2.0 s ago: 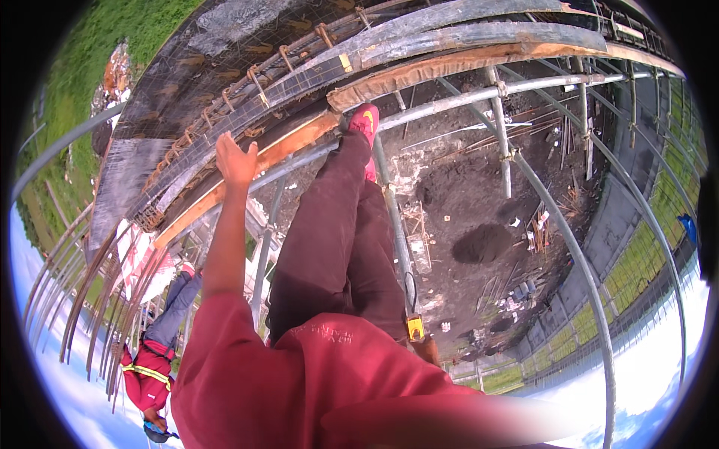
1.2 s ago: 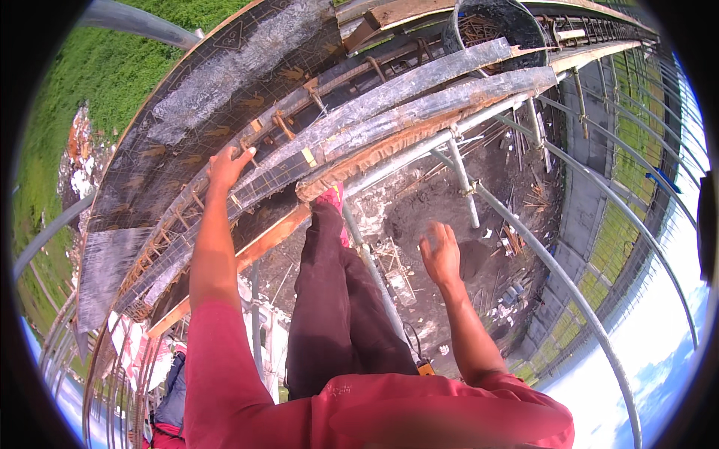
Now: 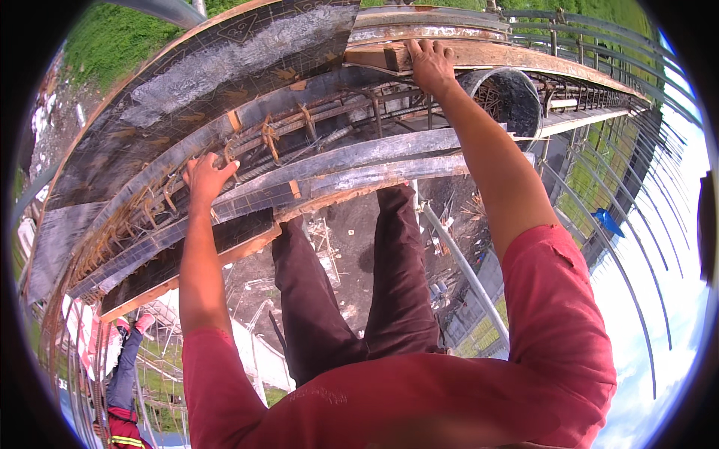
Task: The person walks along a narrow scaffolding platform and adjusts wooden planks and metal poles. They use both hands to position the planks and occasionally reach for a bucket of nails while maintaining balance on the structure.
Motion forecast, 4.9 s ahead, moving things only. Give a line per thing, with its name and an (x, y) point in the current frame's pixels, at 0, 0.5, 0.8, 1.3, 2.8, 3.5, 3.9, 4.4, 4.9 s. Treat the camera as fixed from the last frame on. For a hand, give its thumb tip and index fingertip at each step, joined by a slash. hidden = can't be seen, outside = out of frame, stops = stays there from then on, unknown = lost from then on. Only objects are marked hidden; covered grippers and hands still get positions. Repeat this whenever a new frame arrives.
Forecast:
dark plywood formwork panel with wooden frame: (163, 107) (163, 107) (163, 107) (163, 107) (192, 85) (213, 103) (215, 128) (201, 122) (198, 118)
left hand: (236, 165)/(214, 157) (234, 168)/(210, 160) (235, 167)/(210, 159) (231, 171)/(212, 165) (311, 66)/(293, 44) (320, 88)/(305, 61) (324, 106)/(317, 83) (320, 93)/(316, 72) (320, 84)/(312, 61)
right hand: (418, 61)/(409, 44) (419, 71)/(403, 44) (420, 74)/(403, 46) (418, 73)/(399, 53) (413, 65)/(394, 48) (416, 72)/(396, 51) (416, 69)/(397, 50) (415, 79)/(398, 49) (416, 80)/(398, 50)

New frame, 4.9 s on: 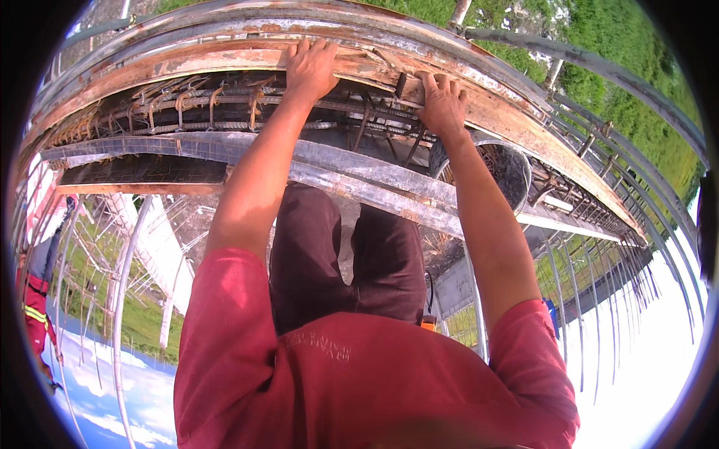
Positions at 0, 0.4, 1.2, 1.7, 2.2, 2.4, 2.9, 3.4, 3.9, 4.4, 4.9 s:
dark plywood formwork panel with wooden frame: (202, 56) (202, 70) (193, 71) (191, 76) (191, 74) (205, 69) (205, 69) (215, 62) (222, 70) (221, 59) (218, 62)
left hand: (330, 71)/(334, 47) (324, 86)/(328, 63) (328, 97)/(329, 70) (329, 95)/(329, 68) (329, 95)/(329, 70) (330, 94)/(328, 68) (319, 100)/(319, 73) (316, 96)/(317, 75) (318, 88)/(323, 75) (314, 91)/(320, 75) (315, 93)/(320, 76)

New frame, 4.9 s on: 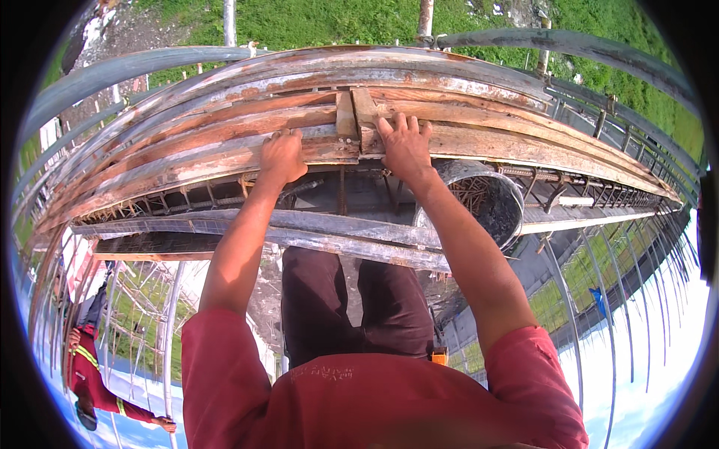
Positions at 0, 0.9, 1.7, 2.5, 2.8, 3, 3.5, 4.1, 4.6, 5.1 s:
dark plywood formwork panel with wooden frame: (202, 152) (212, 140) (203, 151) (202, 155) (204, 151) (206, 151) (209, 151) (197, 151) (198, 148) (195, 144)
left hand: (293, 159)/(294, 142) (292, 158)/(292, 139) (295, 162)/(297, 145) (300, 154)/(302, 138) (301, 145)/(303, 136) (302, 144)/(304, 134) (303, 145)/(307, 131) (309, 144)/(310, 137) (314, 144)/(315, 137) (315, 143)/(315, 139)
right hand: (390, 150)/(382, 120) (388, 141)/(379, 127) (392, 160)/(386, 123) (396, 154)/(388, 118) (396, 152)/(389, 117) (396, 154)/(390, 117) (398, 156)/(392, 117) (401, 156)/(390, 117) stops

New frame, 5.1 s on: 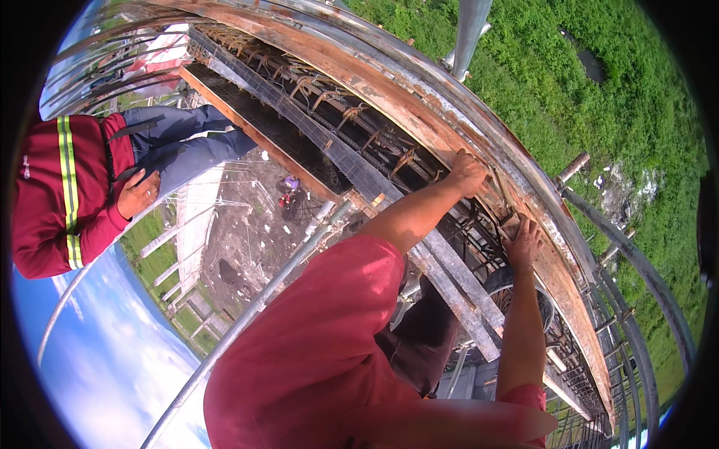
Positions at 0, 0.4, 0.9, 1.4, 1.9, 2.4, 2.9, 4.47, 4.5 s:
dark plywood formwork panel with wooden frame: (388, 95) (381, 90) (380, 86) (381, 99) (399, 110) (407, 110) (406, 107) (365, 69) (365, 69)
left hand: (466, 187)/(467, 184) (464, 182)/(467, 177) (462, 183)/(468, 172) (448, 192)/(460, 172) (458, 206)/(468, 173) (463, 199)/(479, 168) (465, 195)/(481, 163) (428, 249)/(402, 227) (428, 249)/(402, 229)
right hand: (505, 242)/(521, 214) (505, 241)/(521, 212) (502, 239)/(520, 212) (500, 237)/(516, 214) (491, 236)/(513, 209) (492, 230)/(519, 203) (504, 222)/(529, 204) unknown

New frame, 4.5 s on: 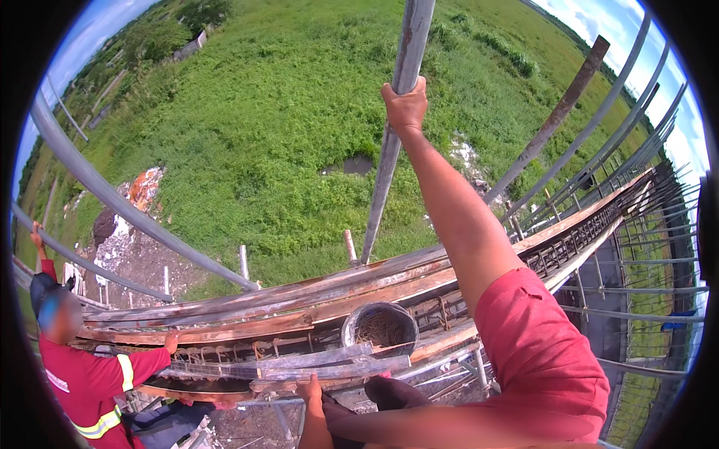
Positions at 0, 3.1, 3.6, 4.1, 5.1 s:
left hand: (315, 373)/(297, 381) (319, 377)/(330, 370) (317, 378)/(326, 370) (327, 381)/(334, 371) (335, 368)/(336, 382)

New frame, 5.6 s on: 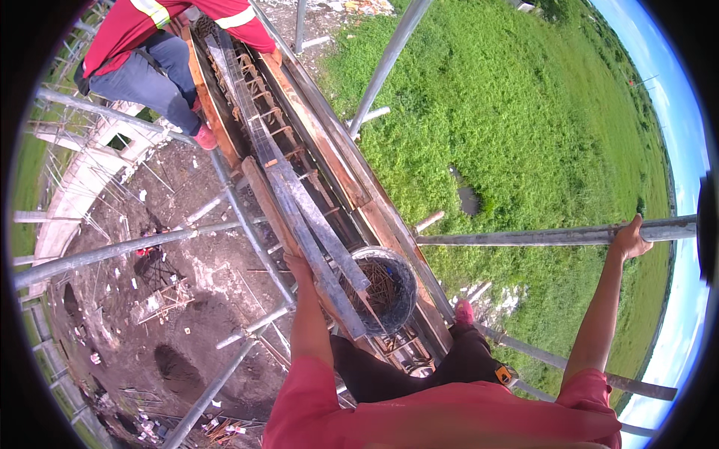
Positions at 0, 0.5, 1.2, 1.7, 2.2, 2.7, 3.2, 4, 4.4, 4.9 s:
left hand: (297, 246)/(284, 252) (276, 248)/(284, 247) (275, 245)/(276, 244) (274, 247)/(276, 246) (272, 252)/(275, 252) (343, 204)/(310, 196) (359, 202)/(325, 205) (359, 198)/(344, 197) (359, 201)/(328, 206) (357, 202)/(327, 204)
right hand: (638, 214)/(646, 230) (645, 211)/(648, 221) (649, 208)/(656, 215) (649, 212)/(670, 227) (649, 216)/(666, 232) unknown

